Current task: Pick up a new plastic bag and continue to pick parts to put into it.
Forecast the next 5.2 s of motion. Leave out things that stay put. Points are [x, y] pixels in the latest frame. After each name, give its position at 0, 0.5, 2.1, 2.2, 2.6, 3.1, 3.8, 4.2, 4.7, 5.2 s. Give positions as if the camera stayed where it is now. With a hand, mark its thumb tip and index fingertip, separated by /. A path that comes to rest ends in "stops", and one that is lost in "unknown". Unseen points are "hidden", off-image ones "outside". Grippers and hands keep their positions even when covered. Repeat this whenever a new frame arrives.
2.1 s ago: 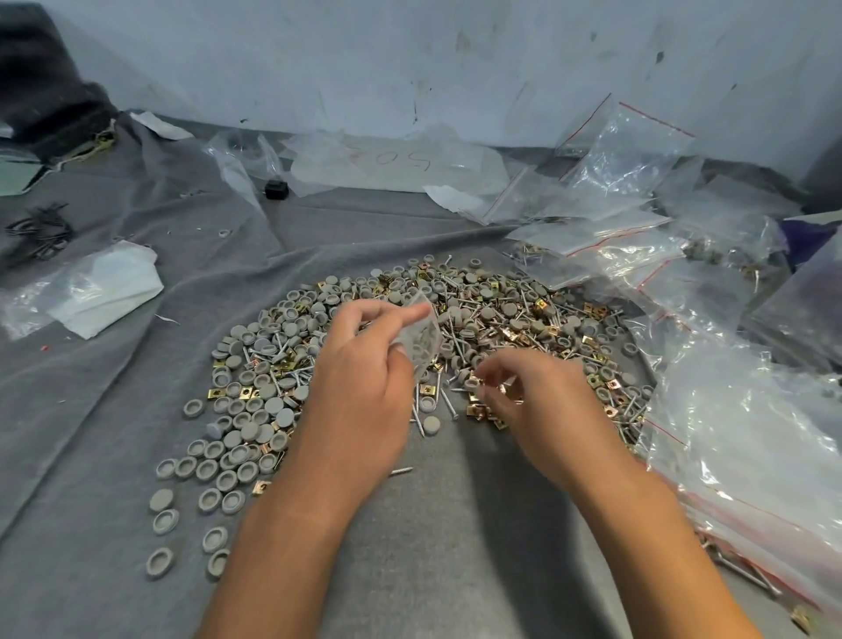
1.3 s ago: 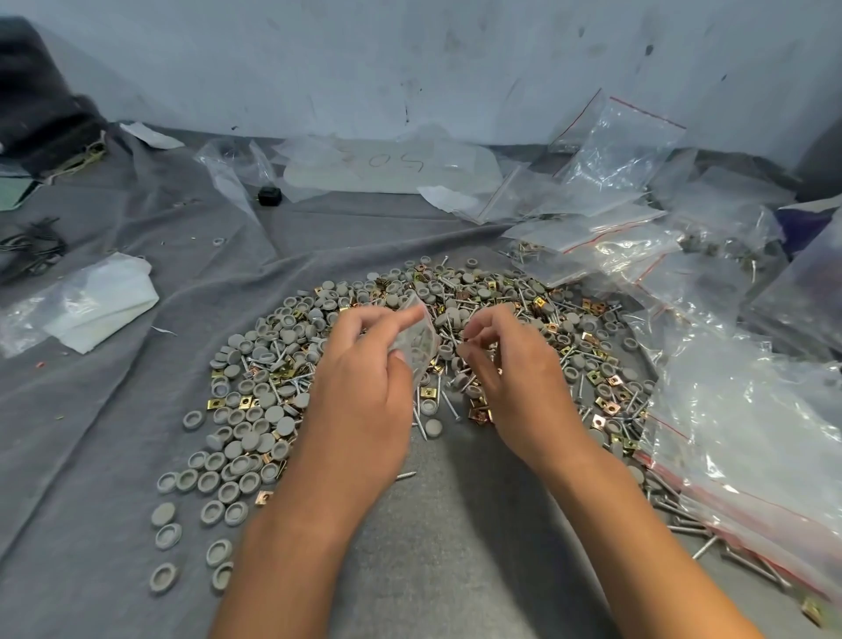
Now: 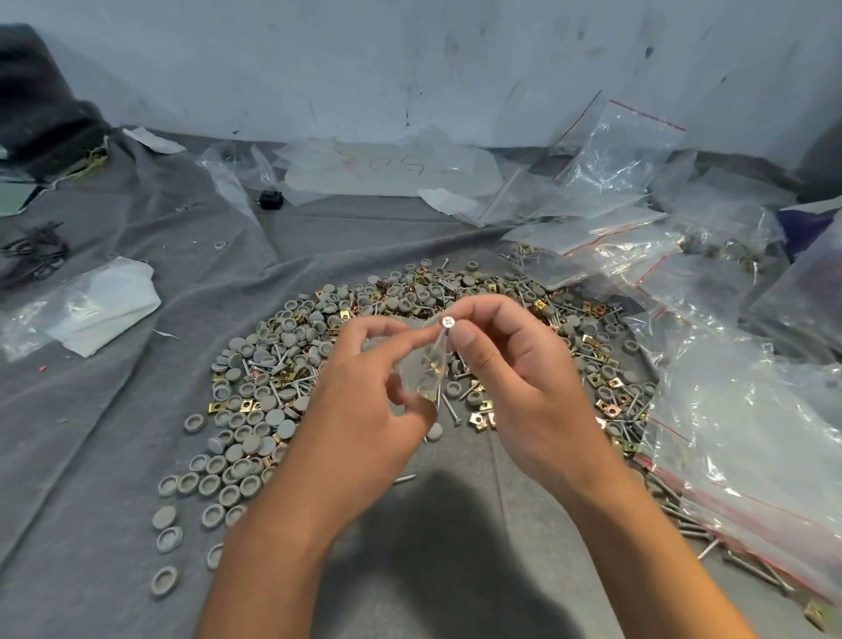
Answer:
clear zip bag with red seal: [424, 362] [425, 361] [397, 333] [367, 320] [351, 315] [331, 308] [425, 358] [426, 356] [415, 349] [416, 351]
silver screw: hidden hidden hidden hidden hidden [505, 345] [444, 329] hidden hidden hidden
left hand: [426, 397]/[453, 330] [432, 394]/[447, 314] [403, 348]/[422, 289] [346, 323]/[384, 271] unknown
right hand: [451, 328]/[435, 324] [449, 331]/[442, 319] [456, 393]/[454, 390] [451, 401]/[451, 396] [468, 371]/[469, 372] [481, 336]/[488, 334] [454, 349]/[455, 334] [444, 364]/[448, 348] [495, 354]/[495, 346] [468, 398]/[464, 395]

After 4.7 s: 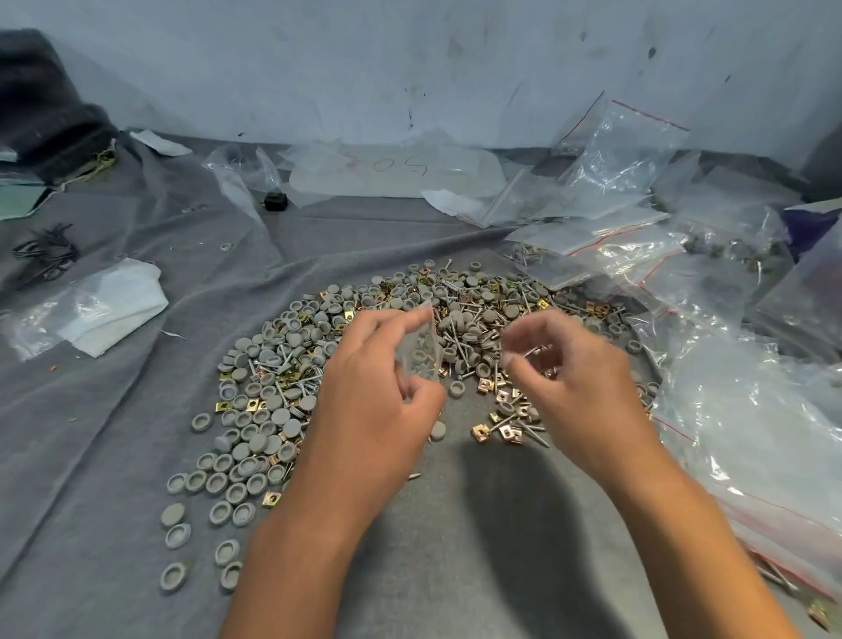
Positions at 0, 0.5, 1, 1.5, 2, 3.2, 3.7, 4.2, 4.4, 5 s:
clear zip bag with red seal: [420, 348] [421, 350] [438, 358] [429, 359] stops
brass square clip nut: hidden hidden [469, 341] [443, 356] hidden hidden hidden hidden hidden hidden
brass square clip nut: hidden hidden hidden hidden hidden hidden [510, 439] [510, 439] [509, 439] [496, 427]
left hand: [427, 379]/[439, 305] [427, 378]/[438, 303] [441, 384]/[460, 312] [443, 381]/[458, 312] [443, 382]/[473, 333] [435, 382]/[458, 321] stops
right hand: [498, 354]/[499, 345] [472, 397]/[468, 394] [471, 343]/[455, 324] [440, 372]/[444, 345] [439, 366]/[469, 346] [485, 439]/[510, 415] [523, 434]/[515, 406] [519, 440]/[534, 430] [511, 438]/[523, 434] [503, 434]/[494, 412]

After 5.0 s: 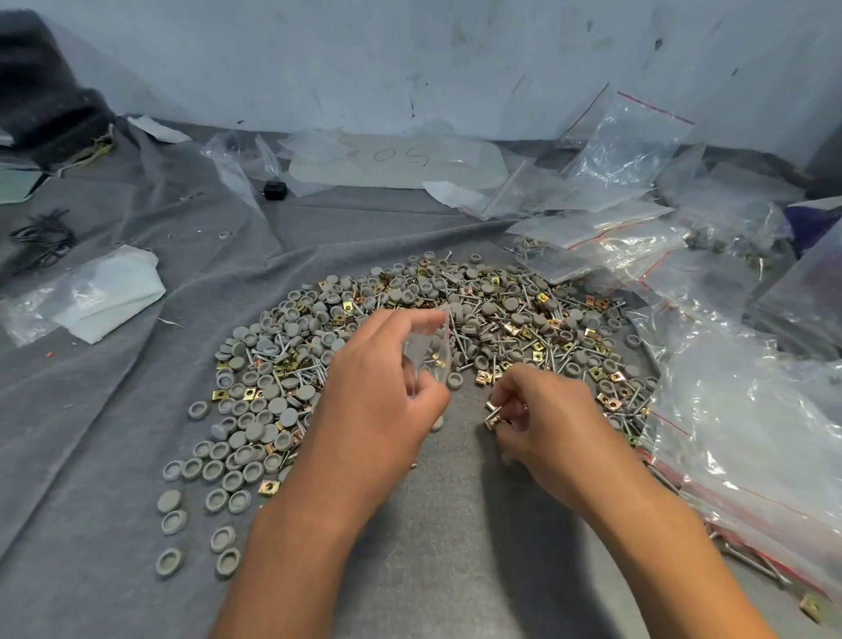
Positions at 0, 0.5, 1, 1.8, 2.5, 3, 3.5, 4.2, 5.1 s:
clear zip bag with red seal: [429, 350] [431, 352] [431, 354] [434, 354] [433, 362] [436, 358] [434, 356] [440, 381] [440, 365]
brass square clip nut: [493, 419] hidden hidden hidden [438, 359] hidden hidden hidden hidden
brass square clip nut: hidden hidden [481, 377] [481, 377] [481, 377] [481, 377] [465, 343] [457, 338] hidden
left hand: [431, 377]/[455, 313] [432, 377]/[455, 314] [431, 379]/[454, 316] [437, 378]/[457, 313] [447, 387]/[465, 324] [445, 382]/[461, 315] [439, 381]/[455, 318] [448, 328]/[458, 350] [464, 377]/[474, 326]
right hand: [499, 427]/[491, 404] [480, 419]/[496, 411] [524, 411]/[522, 401] [519, 420]/[513, 409] [437, 357]/[446, 329] [487, 365]/[488, 352] [464, 346]/[463, 350] [461, 356]/[464, 326] [481, 324]/[467, 293]

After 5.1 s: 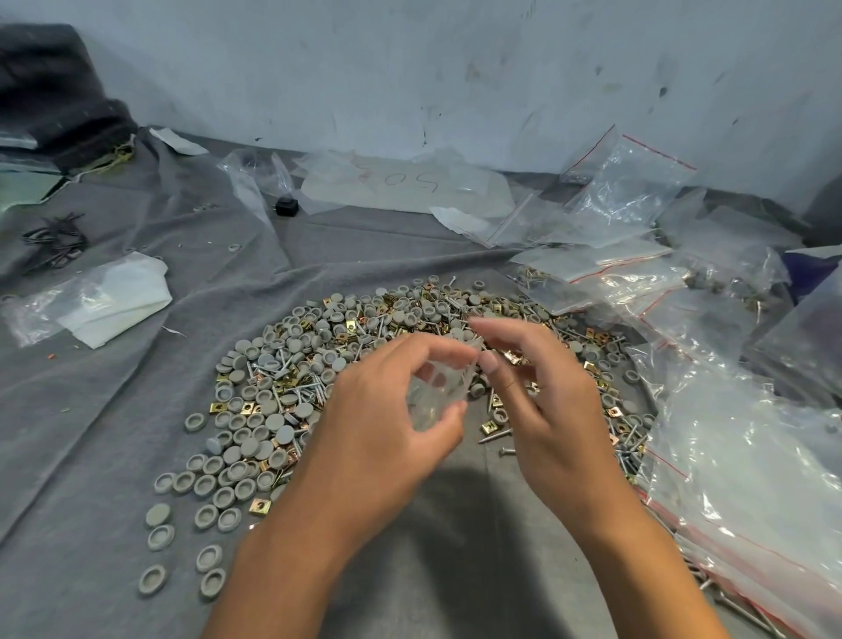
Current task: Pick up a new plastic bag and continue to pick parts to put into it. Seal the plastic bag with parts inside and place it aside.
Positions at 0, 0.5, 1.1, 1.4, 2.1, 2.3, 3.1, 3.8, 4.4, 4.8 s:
clear zip bag with red seal: [441, 393] [448, 403] [452, 414] [454, 410] [473, 400] [476, 401] [470, 419] [479, 426] [545, 196] hidden
left hand: [464, 406]/[477, 356] [450, 365]/[427, 323] [462, 373]/[432, 346] [458, 372]/[418, 343] [460, 367]/[423, 314] [447, 364]/[399, 332] [472, 375]/[419, 342] [471, 396]/[433, 353] [395, 336]/[370, 299] [385, 326]/[367, 295]
right hand: [484, 354]/[471, 322] [485, 357]/[476, 358] [471, 365]/[460, 370] [474, 359]/[467, 359] [502, 351]/[520, 323] [503, 354]/[527, 315] [470, 369]/[503, 322] [479, 396]/[493, 364] [604, 144]/[608, 141] [659, 322]/[664, 310]

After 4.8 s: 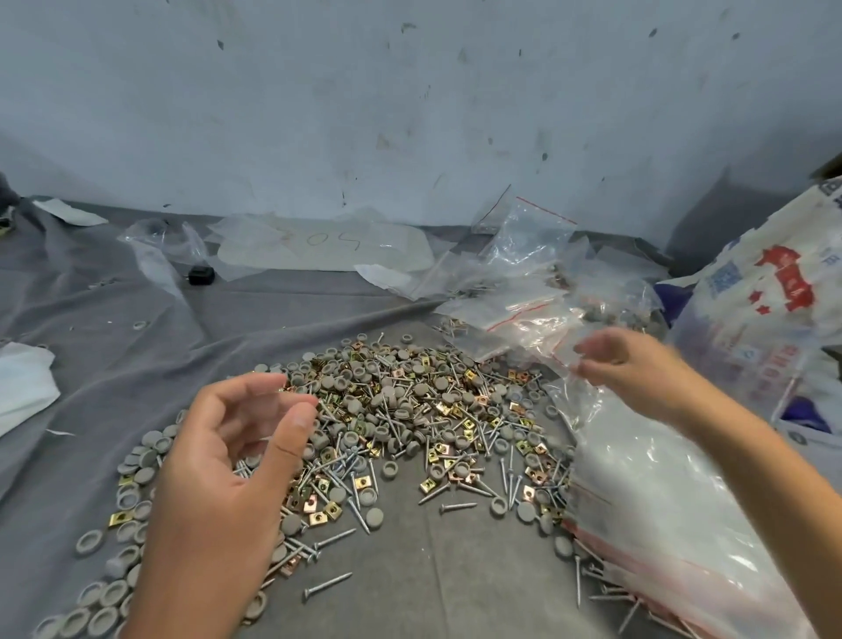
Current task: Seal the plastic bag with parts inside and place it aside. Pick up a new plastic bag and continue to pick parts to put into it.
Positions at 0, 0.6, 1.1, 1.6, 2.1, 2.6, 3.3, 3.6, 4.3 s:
clear zip bag with red seal: hidden [619, 419] [339, 452] [385, 450] [383, 472] [404, 464] [406, 474] [392, 487] [372, 431]
grey plastic cap: hidden hidden hidden hidden hidden [526, 514] [478, 452] hidden hidden
left hand: [304, 418]/[286, 382] [382, 422]/[369, 394] [289, 404]/[296, 393] [406, 501]/[393, 475] [364, 477]/[363, 464] [388, 483]/[416, 459] [423, 503]/[424, 445] [413, 505]/[431, 458] [371, 438]/[382, 392]
right hand: [565, 364]/[567, 352] [613, 379]/[587, 380] [393, 494]/[391, 448] [387, 452]/[399, 440] [399, 477]/[413, 457] [533, 519]/[533, 510] [469, 456]/[472, 451] [401, 498]/[401, 457] [489, 508]/[494, 496]

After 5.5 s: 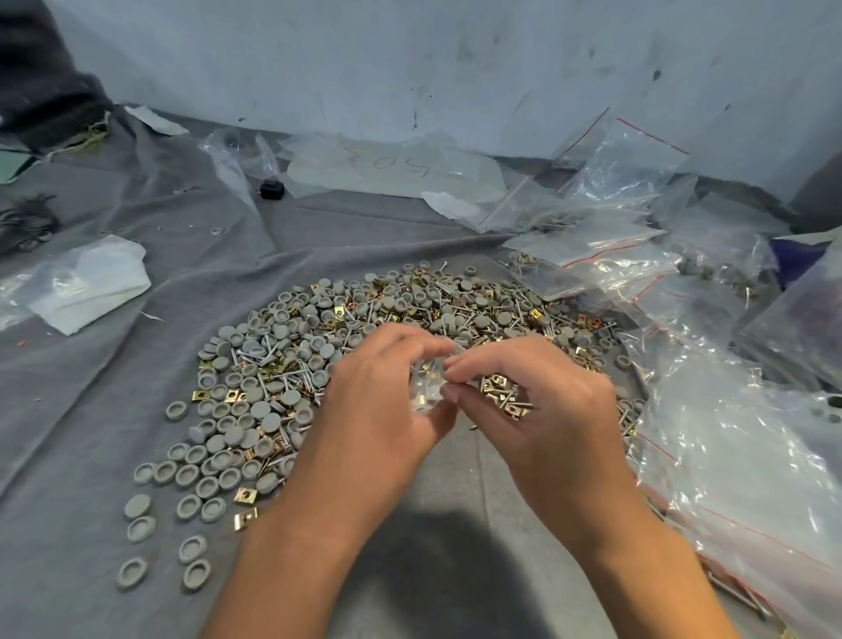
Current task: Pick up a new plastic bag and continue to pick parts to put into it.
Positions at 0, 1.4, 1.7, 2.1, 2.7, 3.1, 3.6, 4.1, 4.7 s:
clear zip bag with red seal: [429, 382] [408, 373] [375, 340] [354, 334] [367, 344] [404, 377] [398, 370] stops
left hand: [457, 401]/[461, 344] [431, 391]/[433, 339] [400, 352]/[388, 295] [378, 350]/[363, 294] [390, 362]/[381, 305] [426, 392]/[420, 338] [419, 387]/[418, 326] [413, 386]/[412, 327] [412, 387]/[412, 326]
right hand: [453, 384]/[457, 369] [423, 365]/[420, 330] [430, 357]/[434, 344] [390, 426]/[392, 426] [441, 374]/[440, 360] [426, 365]/[412, 349] [435, 409]/[429, 403] [452, 393]/[442, 395] [445, 405]/[445, 392]

